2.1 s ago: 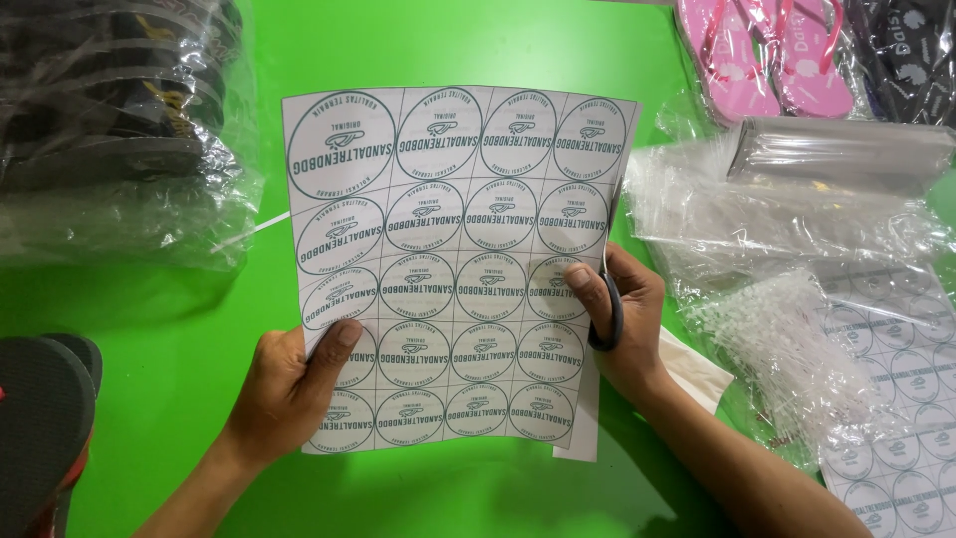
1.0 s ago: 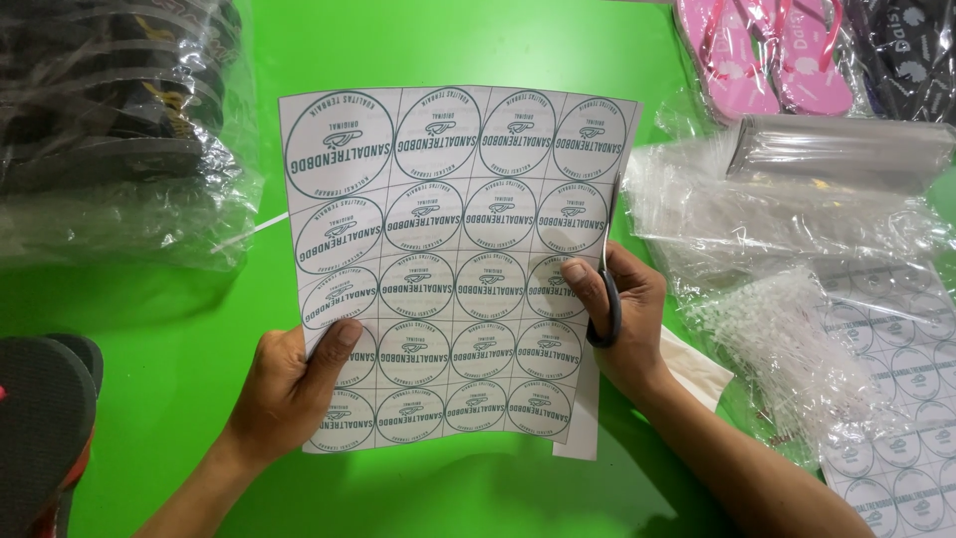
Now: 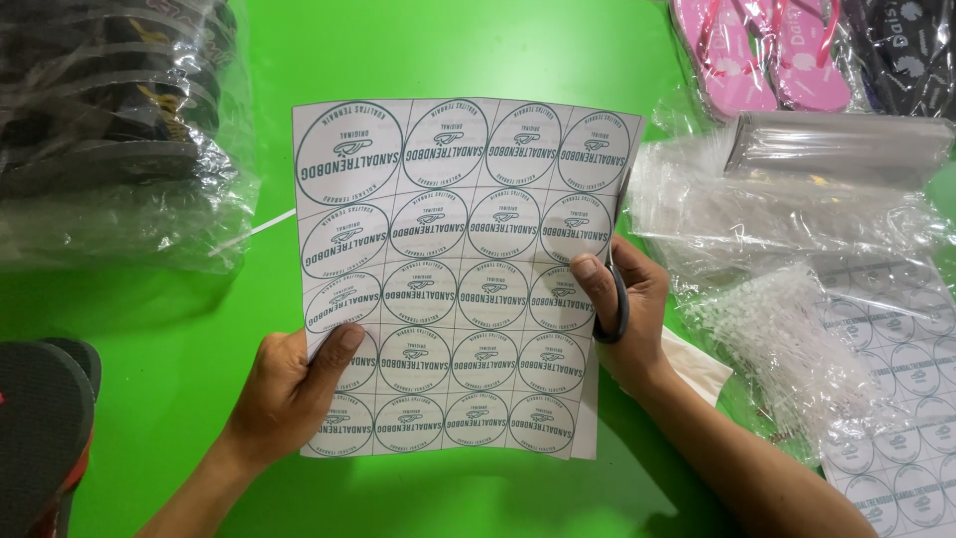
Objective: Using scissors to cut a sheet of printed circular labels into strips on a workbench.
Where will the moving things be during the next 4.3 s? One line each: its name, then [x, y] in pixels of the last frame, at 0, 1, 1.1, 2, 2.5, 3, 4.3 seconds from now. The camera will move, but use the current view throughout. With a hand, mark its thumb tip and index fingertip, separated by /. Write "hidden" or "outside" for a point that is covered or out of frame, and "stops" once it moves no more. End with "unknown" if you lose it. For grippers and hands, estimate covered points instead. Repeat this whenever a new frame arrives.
black-handled scissors: [612, 266] [611, 264] [611, 265] [616, 263] [622, 260] [622, 258] [629, 251]
left hand: [353, 340]/[308, 381] [351, 339]/[309, 381] [352, 339]/[309, 381] [354, 342]/[320, 383] [357, 344]/[332, 384] stops
right hand: [578, 260]/[567, 260] [575, 259]/[563, 252] [575, 259]/[563, 252] [579, 258]/[576, 269] [589, 253]/[576, 258] [584, 253]/[582, 266] [594, 247]/[577, 239]

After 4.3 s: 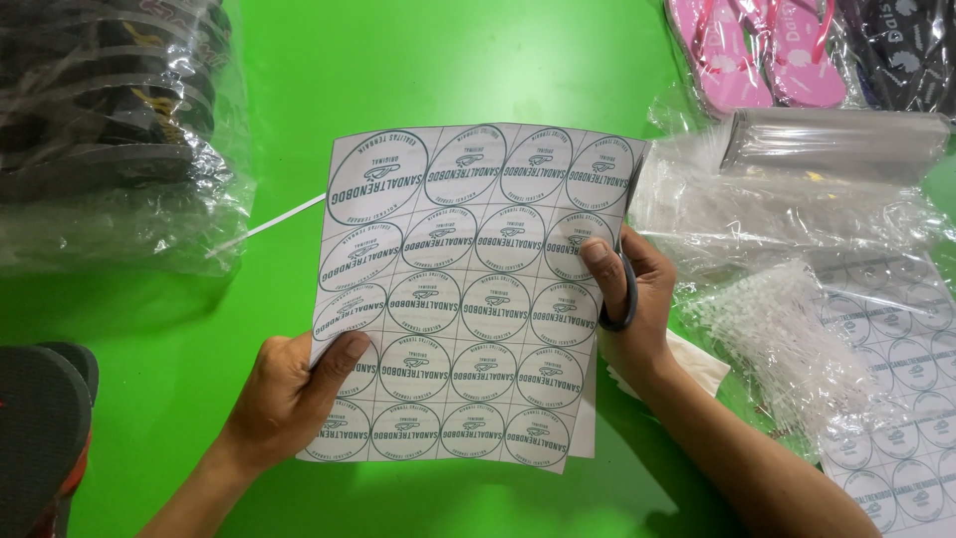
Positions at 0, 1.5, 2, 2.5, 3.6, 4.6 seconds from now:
right hand: [588, 245]/[572, 238] [586, 246]/[573, 237] [590, 243]/[579, 249] [596, 238]/[580, 234] [591, 239]/[580, 239] [589, 239]/[589, 258]

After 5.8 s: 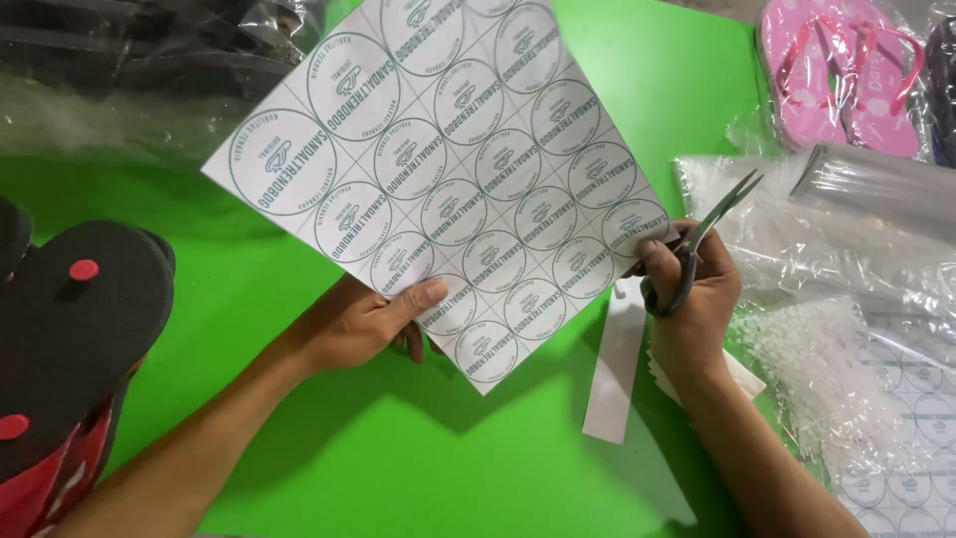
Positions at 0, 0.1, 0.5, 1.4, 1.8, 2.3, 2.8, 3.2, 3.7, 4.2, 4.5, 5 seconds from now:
sheet of printed circular labels: [456, 179] [455, 170] [371, 134] [554, 181] [496, 181] [436, 171] [361, 162] [334, 152] [379, 166] [431, 183] [424, 183] [426, 173]
black-handled scissors: [692, 244] [684, 248] [601, 304] [777, 202] [762, 96] [720, 96] [565, 402] [541, 359] [530, 363] [558, 357] [563, 345] [557, 346]
left hand: [439, 291]/[442, 324] [431, 268]/[442, 309] [406, 255]/[425, 310] [383, 272]/[430, 299] [420, 304]/[419, 339] [432, 274]/[448, 303] [440, 285]/[447, 334] [430, 268]/[463, 293] [460, 268]/[497, 286] [530, 283]/[529, 340] [540, 280]/[548, 264] [530, 271]/[545, 292]
right hand: [643, 243]/[657, 230] [637, 246]/[651, 233] [556, 313]/[560, 278] [718, 234]/[740, 230] [702, 123]/[707, 86] [661, 100]/[682, 84] [527, 445]/[537, 398] [505, 399]/[508, 346] [499, 395]/[504, 368] [529, 378]/[526, 362] [538, 369]/[531, 359] [533, 374]/[525, 350]

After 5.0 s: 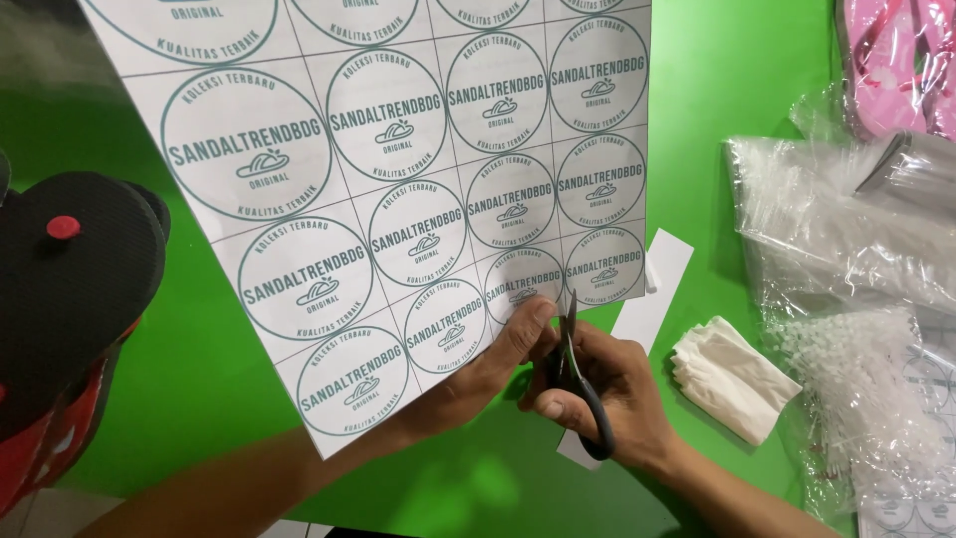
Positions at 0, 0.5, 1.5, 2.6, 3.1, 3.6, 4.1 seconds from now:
left hand: [543, 298]/[561, 315] [545, 303]/[559, 297] [549, 306]/[543, 361] [549, 304]/[545, 361] [549, 303]/[548, 362] [548, 304]/[550, 355] [549, 302]/[549, 350]
right hand: [541, 407]/[536, 370] [540, 404]/[538, 379] [536, 400]/[540, 389] [535, 392]/[547, 377] [534, 388]/[551, 385] stops

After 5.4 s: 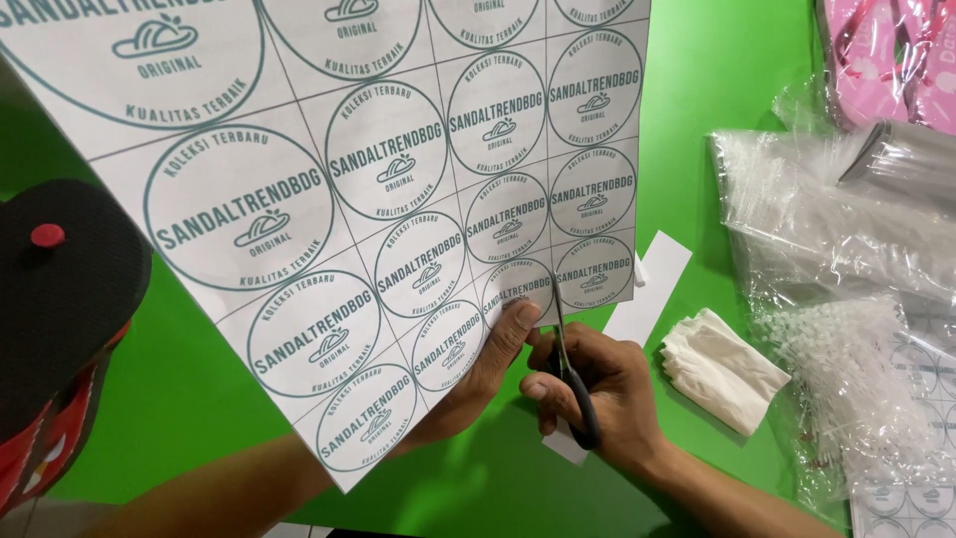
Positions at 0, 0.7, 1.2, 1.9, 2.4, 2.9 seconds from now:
sheet of printed circular labels: [418, 179] [420, 169] [418, 170] [413, 163] stops
black-handled scissors: [565, 362] [566, 358] [565, 354] [562, 347] [556, 338] [556, 335]
left hand: [532, 300]/[510, 339] [531, 302]/[526, 338] [530, 303]/[524, 344] [525, 301]/[512, 346] [531, 295]/[548, 362] [522, 294]/[527, 334]
right hand: [526, 384]/[543, 381] [529, 377]/[546, 384] [527, 373]/[543, 374] [522, 366]/[533, 363] [519, 360]/[525, 350] [519, 358]/[525, 348]

